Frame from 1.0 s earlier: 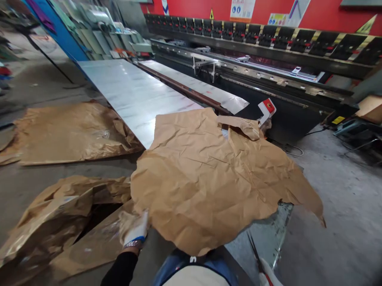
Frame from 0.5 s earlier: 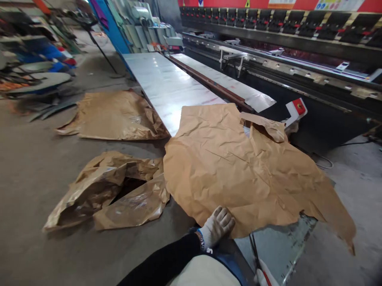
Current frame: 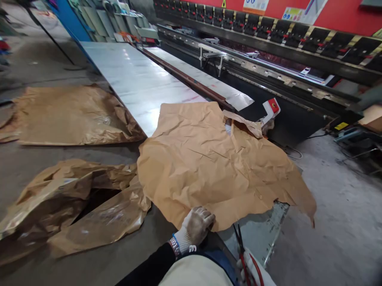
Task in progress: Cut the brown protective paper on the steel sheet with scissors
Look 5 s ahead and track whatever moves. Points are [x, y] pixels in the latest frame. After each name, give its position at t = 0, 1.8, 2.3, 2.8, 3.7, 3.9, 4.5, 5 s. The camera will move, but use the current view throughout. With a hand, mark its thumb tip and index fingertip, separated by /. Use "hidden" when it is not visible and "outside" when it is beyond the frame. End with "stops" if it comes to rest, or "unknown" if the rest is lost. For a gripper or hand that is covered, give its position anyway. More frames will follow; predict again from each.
red-handled scissors: hidden [240, 233] [238, 233] [235, 226] [235, 224] [236, 227] [235, 220] [235, 217]
large crinkled brown paper sheet: [215, 164] [208, 161] [207, 162] [207, 159] [208, 161] [208, 160] [209, 163] [209, 163]
left hand: [212, 224]/[212, 223] [182, 217]/[192, 214] [227, 221]/[230, 207] [223, 217]/[224, 216] [224, 219]/[226, 218] [225, 218]/[226, 218] [222, 219]/[228, 219] [221, 222]/[227, 223]

